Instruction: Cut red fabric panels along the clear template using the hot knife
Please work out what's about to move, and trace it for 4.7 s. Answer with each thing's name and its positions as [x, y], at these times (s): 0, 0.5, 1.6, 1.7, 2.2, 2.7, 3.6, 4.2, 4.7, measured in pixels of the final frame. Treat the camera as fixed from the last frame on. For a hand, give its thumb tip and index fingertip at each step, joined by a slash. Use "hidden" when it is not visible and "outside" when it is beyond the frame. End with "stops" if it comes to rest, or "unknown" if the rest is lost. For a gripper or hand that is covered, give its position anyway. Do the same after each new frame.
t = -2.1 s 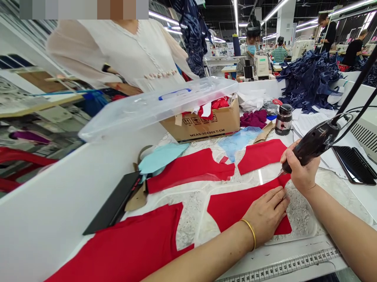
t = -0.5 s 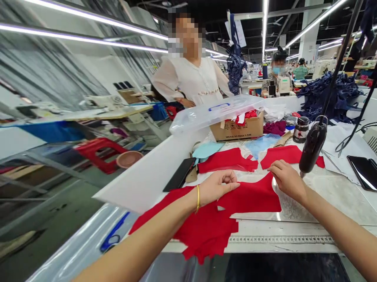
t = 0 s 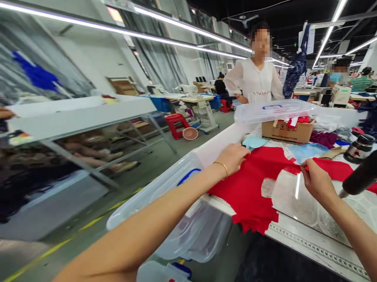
red fabric panel: [263, 168] [240, 189] [221, 181] stops
red fabric panel: [336, 170] [336, 170] [336, 170] [335, 171] [335, 170] [317, 193] [321, 197] [325, 196] [328, 198]
left hand: [242, 161]/[247, 161] [205, 185]/[215, 185] [299, 173]/[300, 177] [298, 173]/[299, 177] [297, 174]/[300, 178] [267, 196]/[278, 198] [280, 202]/[297, 197] [279, 203]/[295, 197] [275, 201]/[291, 199]
right hand: [300, 170]/[298, 172] [268, 221]/[262, 224] [320, 184]/[313, 177] [321, 183]/[314, 177] [322, 183]/[316, 181] [344, 220]/[337, 222] [376, 221]/[368, 216] outside/[376, 231] outside

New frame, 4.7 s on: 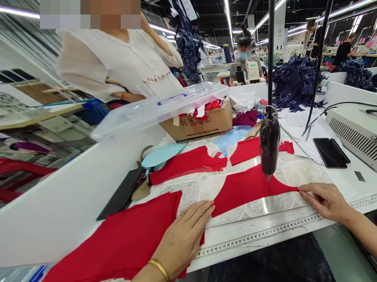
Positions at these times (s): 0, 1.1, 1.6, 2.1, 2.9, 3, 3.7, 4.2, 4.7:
red fabric panel: [246, 186] [247, 185] [242, 187] [235, 192] [222, 199] stops
sheer red mesh panel: [186, 164] [186, 164] [186, 164] [186, 164] [186, 164] [186, 164] [195, 171] [228, 185] [242, 186]
left hand: [196, 224]/[218, 206] [215, 217]/[223, 203] [210, 220]/[218, 207] [209, 182]/[214, 179] [219, 177]/[215, 173] [214, 180]/[211, 176] [202, 175]/[202, 177] [192, 201]/[193, 210] [211, 202]/[216, 208]
right hand: [304, 192]/[298, 191] [301, 188]/[295, 187] [304, 191]/[297, 190] [290, 202]/[283, 198] [233, 175]/[232, 173] [232, 171]/[230, 169] [228, 172]/[228, 176] [277, 194]/[265, 195] [294, 188]/[288, 187]

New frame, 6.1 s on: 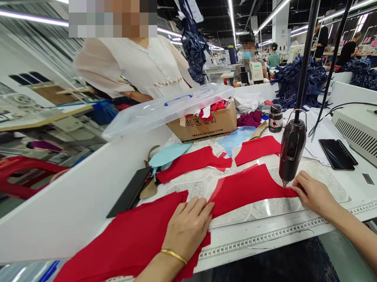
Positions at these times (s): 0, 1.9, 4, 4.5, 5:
black hot knife: [292, 149] hidden [286, 130] [281, 130] [281, 129]
sheer red mesh panel: [246, 186] [239, 190] stops
left hand: [207, 207]/[213, 205] [304, 231]/[301, 201] [276, 206]/[270, 180] stops

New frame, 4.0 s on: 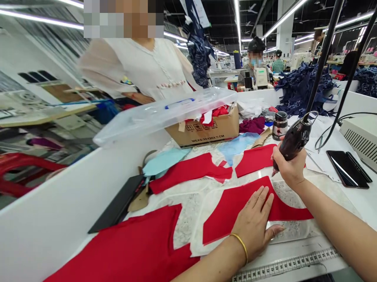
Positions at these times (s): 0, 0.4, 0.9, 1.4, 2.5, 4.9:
black hot knife: [294, 141] [286, 140] [286, 139] hidden [206, 186] hidden
left hand: [281, 227]/[274, 195] [282, 230]/[274, 195] [283, 229]/[274, 196] [288, 248]/[273, 202] [276, 274]/[254, 221] [259, 252]/[242, 213]

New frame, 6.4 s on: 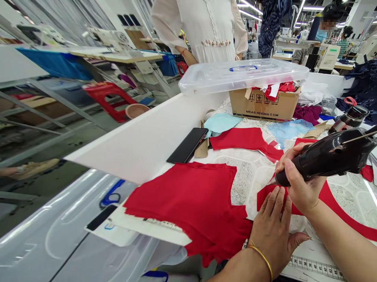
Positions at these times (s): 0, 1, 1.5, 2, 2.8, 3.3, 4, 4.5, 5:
black hot knife: [327, 157] [351, 140] [353, 141] [349, 141] [341, 143] [337, 144] [356, 143] [374, 143] outside
left hand: [312, 242]/[291, 200] [309, 240]/[291, 196] [310, 253]/[296, 204] [290, 198]/[295, 185] [289, 200]/[292, 185] [289, 201]/[294, 186] [298, 200]/[299, 185] stops
right hand: [281, 160]/[292, 151] [313, 139]/[321, 134] [313, 141]/[322, 134] [312, 142]/[319, 134] unknown

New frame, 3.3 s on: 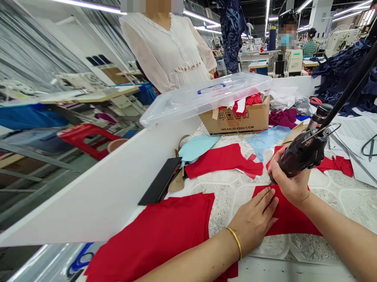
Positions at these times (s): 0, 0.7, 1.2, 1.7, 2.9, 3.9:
black hot knife: [302, 154] [318, 150] [334, 146] [346, 143] [299, 217] [355, 226]
left hand: [276, 218]/[279, 200] [285, 215]/[285, 196] [284, 213]/[285, 196] [283, 213]/[285, 196] [234, 233]/[258, 216] [230, 233]/[257, 218]
right hand: [268, 161]/[277, 155] [283, 156]/[292, 151] [295, 153]/[305, 147] [307, 148]/[316, 146] [248, 222]/[260, 206] [314, 213]/[328, 202]

